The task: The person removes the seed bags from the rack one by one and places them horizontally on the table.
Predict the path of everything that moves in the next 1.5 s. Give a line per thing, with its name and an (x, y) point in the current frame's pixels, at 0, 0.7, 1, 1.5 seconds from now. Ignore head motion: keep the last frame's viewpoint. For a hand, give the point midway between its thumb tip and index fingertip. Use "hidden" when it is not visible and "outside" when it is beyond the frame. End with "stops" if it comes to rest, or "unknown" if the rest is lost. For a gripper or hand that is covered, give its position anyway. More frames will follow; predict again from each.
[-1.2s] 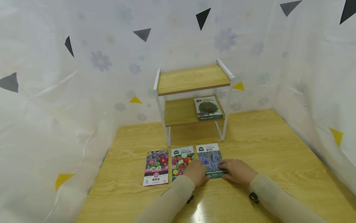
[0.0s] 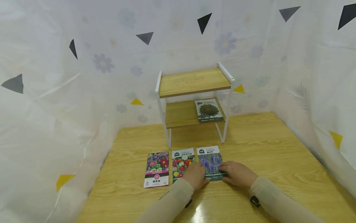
left hand: (208, 179) (208, 156) (207, 137) (207, 120)
right hand: (222, 175) (217, 151) (216, 137) (211, 122)

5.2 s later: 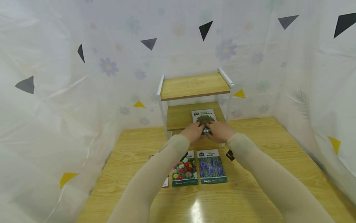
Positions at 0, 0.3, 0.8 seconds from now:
right hand: (207, 130) (208, 131) (211, 136)

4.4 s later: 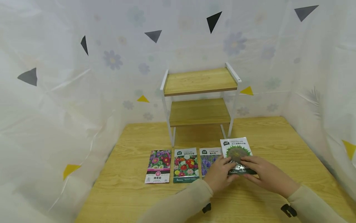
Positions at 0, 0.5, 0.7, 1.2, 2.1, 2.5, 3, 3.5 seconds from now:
sunflower seed bag: (238, 156) (243, 162) stops
left hand: (240, 170) (245, 174) (246, 175) stops
right hand: (244, 169) (249, 174) stops

